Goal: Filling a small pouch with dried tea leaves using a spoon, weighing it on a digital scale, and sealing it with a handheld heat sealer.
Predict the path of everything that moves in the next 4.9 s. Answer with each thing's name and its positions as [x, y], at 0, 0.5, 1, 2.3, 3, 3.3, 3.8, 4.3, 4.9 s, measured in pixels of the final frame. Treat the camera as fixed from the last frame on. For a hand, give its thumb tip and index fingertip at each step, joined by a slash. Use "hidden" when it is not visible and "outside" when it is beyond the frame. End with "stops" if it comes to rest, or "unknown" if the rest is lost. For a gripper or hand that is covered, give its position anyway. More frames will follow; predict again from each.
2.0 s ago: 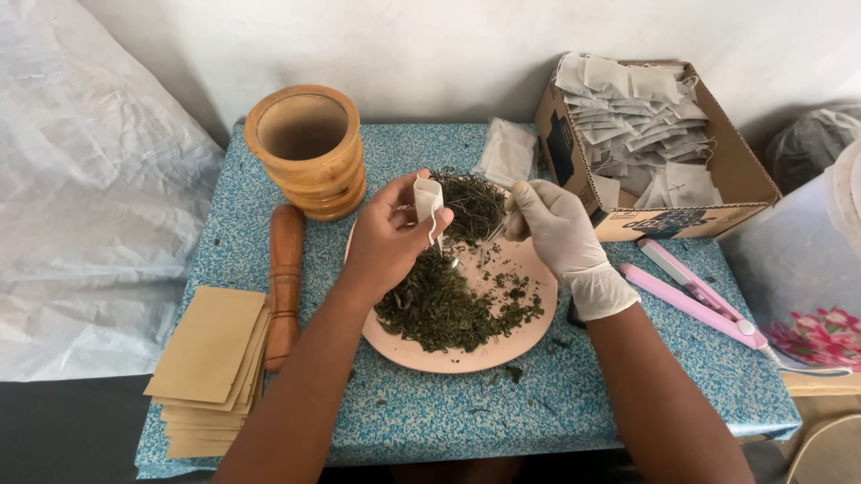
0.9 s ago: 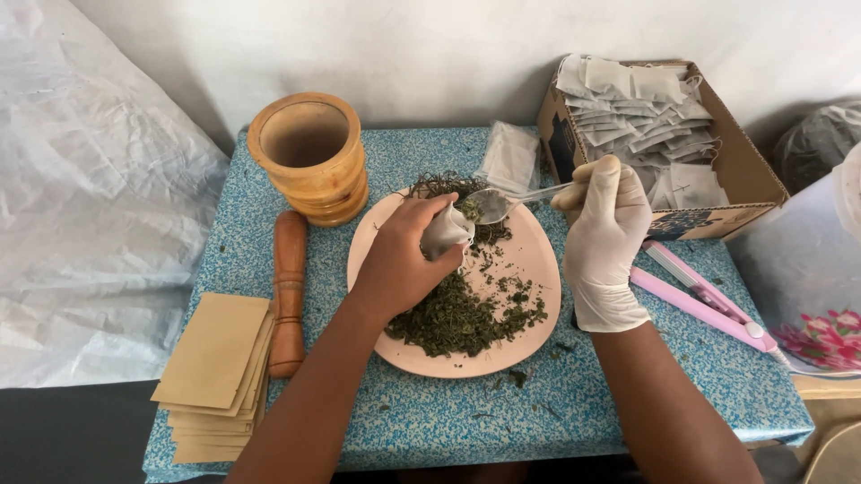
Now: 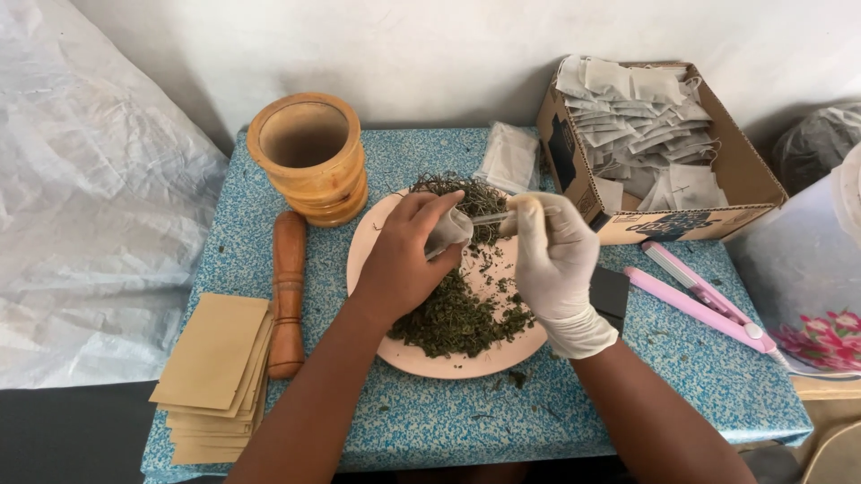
small white tea pouch with string: [449, 231] [455, 228] [453, 224] [432, 210] [434, 212] [435, 213] [430, 213] [428, 214] [438, 224]
metal spoon: [494, 218] [487, 217] [486, 216] [504, 233] [510, 238] [498, 237] [489, 244] [506, 222] [514, 185]
left hand: [459, 242]/[462, 195] [455, 242]/[461, 194] [454, 239]/[456, 187] [445, 221]/[425, 170] [453, 222]/[425, 170] [452, 223]/[426, 170] [449, 221]/[422, 167] [444, 220]/[416, 163] [455, 231]/[428, 180]
right hand: [532, 199]/[506, 207] [511, 202]/[495, 210] [506, 203]/[490, 204] [552, 180]/[530, 199] [526, 194]/[521, 218] [507, 198]/[502, 227] [506, 198]/[498, 224] [551, 172]/[532, 195] [587, 162]/[560, 175]

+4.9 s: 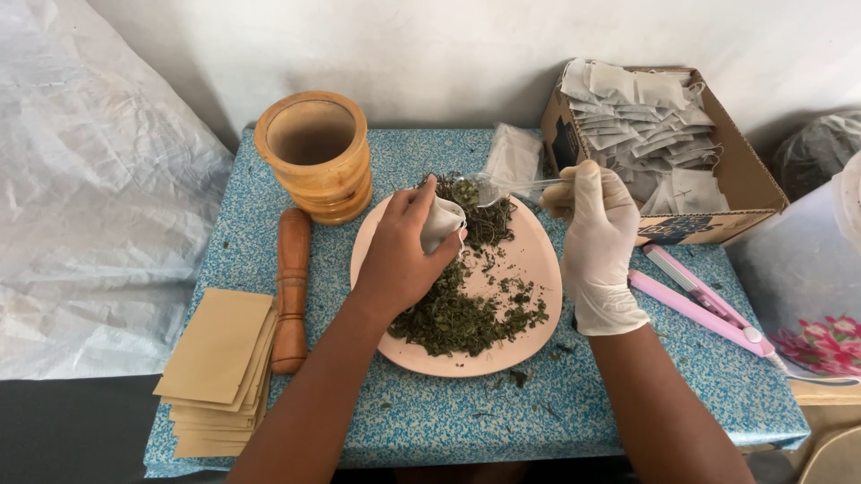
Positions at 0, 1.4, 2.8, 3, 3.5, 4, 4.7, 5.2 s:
small white tea pouch with string: [443, 223] [441, 239] [449, 239] [447, 232] [443, 222] [434, 217] stops
metal spoon: [518, 186] [491, 215] [477, 224] [481, 219] [528, 198] [522, 212] [528, 214] [506, 214]
left hand: [460, 230]/[433, 179] [488, 264]/[427, 162] [463, 246]/[447, 186] [460, 244]/[437, 173] [453, 235]/[437, 185] [445, 227]/[427, 179] [445, 227]/[430, 178] [442, 227]/[419, 173]
right hand: [591, 164]/[564, 177] [528, 188]/[514, 198] [500, 205]/[487, 212] [513, 200]/[497, 205] [584, 185]/[557, 184] [590, 163]/[562, 183] [591, 164]/[565, 187] [555, 203]/[533, 204]

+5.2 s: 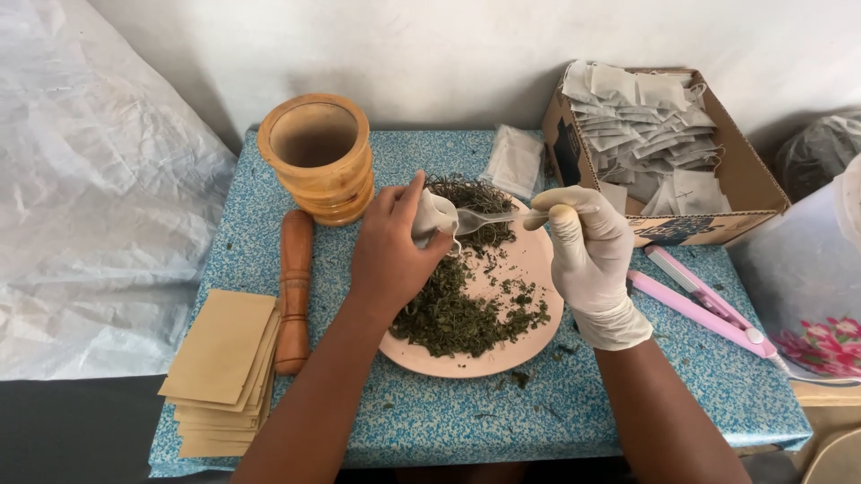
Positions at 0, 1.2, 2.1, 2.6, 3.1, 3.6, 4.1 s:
small white tea pouch with string: [435, 216] [428, 213] [429, 216] [431, 216] [451, 228] [459, 229] [458, 228]
metal spoon: [507, 216] [519, 244] [502, 249] [509, 237] [534, 202] [519, 212] [516, 213]
left hand: [443, 229]/[420, 175] [444, 221]/[417, 170] [442, 224]/[418, 170] [443, 222]/[423, 172] [461, 242]/[447, 183] [462, 247]/[455, 191] [461, 243]/[457, 189]
right hand: [556, 205]/[534, 206] [539, 192]/[526, 217] [514, 198]/[512, 222] [554, 172]/[541, 202] [609, 164]/[581, 183] [578, 180]/[555, 196] [565, 194]/[544, 202]

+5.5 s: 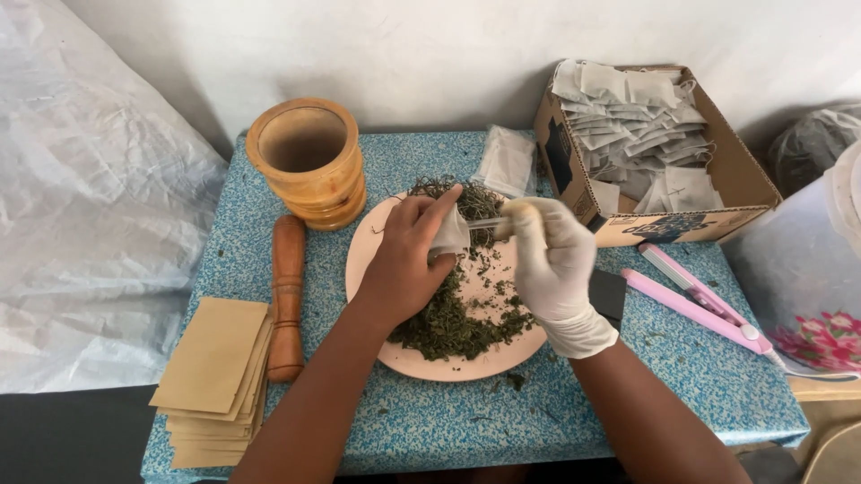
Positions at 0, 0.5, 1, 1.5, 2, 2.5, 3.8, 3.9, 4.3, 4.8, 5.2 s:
small white tea pouch with string: [451, 231] [444, 223] [424, 208] [425, 209] [424, 211] [421, 214] [455, 223] [461, 219] [449, 210] [433, 191] [476, 216]
metal spoon: [488, 223] [511, 209] [502, 225] [507, 234] [479, 244] [488, 235] [510, 211] [520, 206] [559, 182] [459, 262] [449, 273]
left hand: [443, 250]/[459, 189] [443, 243]/[447, 180] [439, 218]/[414, 164] [443, 218]/[413, 166] [441, 224]/[413, 168] [440, 221]/[410, 169] [470, 249]/[447, 184] [463, 238]/[450, 188] [425, 208]/[433, 192] [409, 203]/[396, 170] [446, 220]/[437, 186]
right hand: [522, 205]/[498, 212] [570, 193]/[537, 200] [543, 190]/[520, 206] [533, 188]/[522, 208] [492, 204]/[485, 223] [514, 190]/[502, 211] [553, 196]/[534, 198] [572, 195]/[543, 196] [634, 170]/[595, 171] [472, 257]/[471, 263] [471, 220]/[476, 213]

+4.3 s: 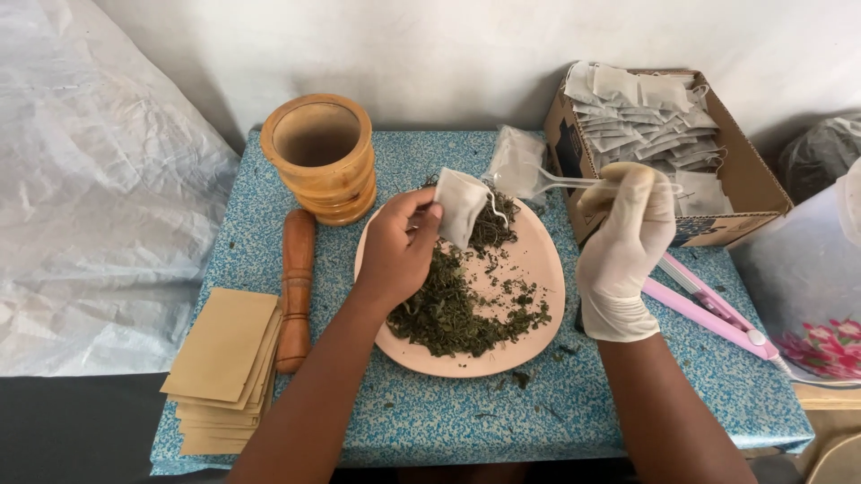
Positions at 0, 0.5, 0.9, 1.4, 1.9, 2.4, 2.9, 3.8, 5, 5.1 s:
small white tea pouch with string: [459, 207] [444, 188] [486, 214] [486, 220] [488, 220] [493, 217] [490, 204] [485, 201] [616, 226] [622, 240]
metal spoon: [570, 181] [468, 258] [460, 269] stops
left hand: [435, 205]/[443, 190] [420, 199]/[408, 167] [456, 217]/[447, 183] [459, 222]/[455, 186] [457, 222]/[454, 184] [458, 223]/[459, 185] [463, 221]/[453, 184] [459, 220]/[443, 205] [601, 250]/[604, 232] [613, 262]/[609, 246]
right hand: [646, 171]/[606, 172] [481, 254]/[478, 260] [480, 217]/[485, 211] [483, 217]/[506, 193] [488, 213]/[510, 184] [482, 215]/[488, 210] [471, 218]/[483, 209] [473, 212]/[482, 213] [618, 251]/[623, 227] [620, 265]/[623, 240]

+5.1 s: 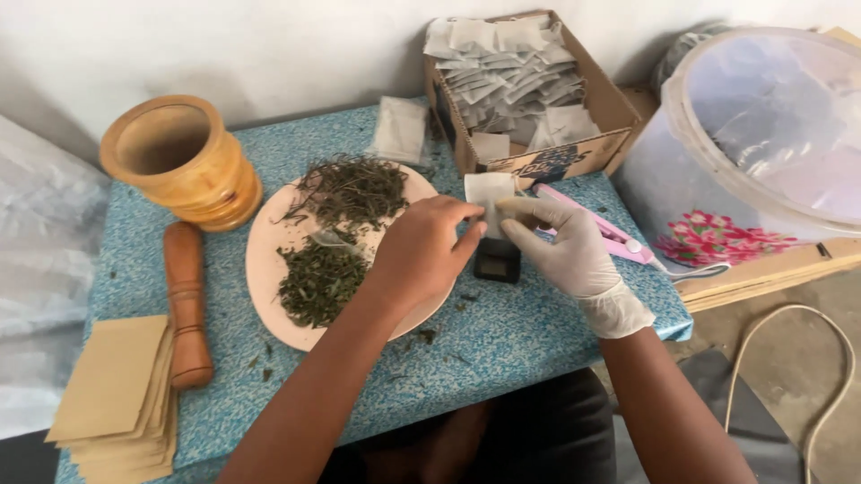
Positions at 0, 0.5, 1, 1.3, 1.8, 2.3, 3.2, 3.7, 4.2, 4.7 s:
small white tea pouch with string: [490, 202] [481, 178] [497, 194] [500, 201] [500, 203] [500, 205] [500, 207] [508, 216] [511, 227] [509, 247]
left hand: [482, 225]/[481, 210] [474, 211]/[469, 185] [484, 227]/[481, 201] [488, 235]/[486, 208] [489, 235]/[485, 209] [489, 236]/[487, 208] [487, 236]/[487, 211] [493, 245]/[495, 218] [497, 254]/[502, 227] [490, 269]/[496, 250]
right hand: [493, 227]/[494, 202] [527, 260]/[519, 257] [528, 277]/[520, 281] [543, 267]/[529, 272] [567, 252]/[547, 249] [575, 251]/[556, 246] [515, 273]/[529, 230] [521, 268]/[529, 222] [530, 266]/[522, 237] [528, 261]/[523, 256]

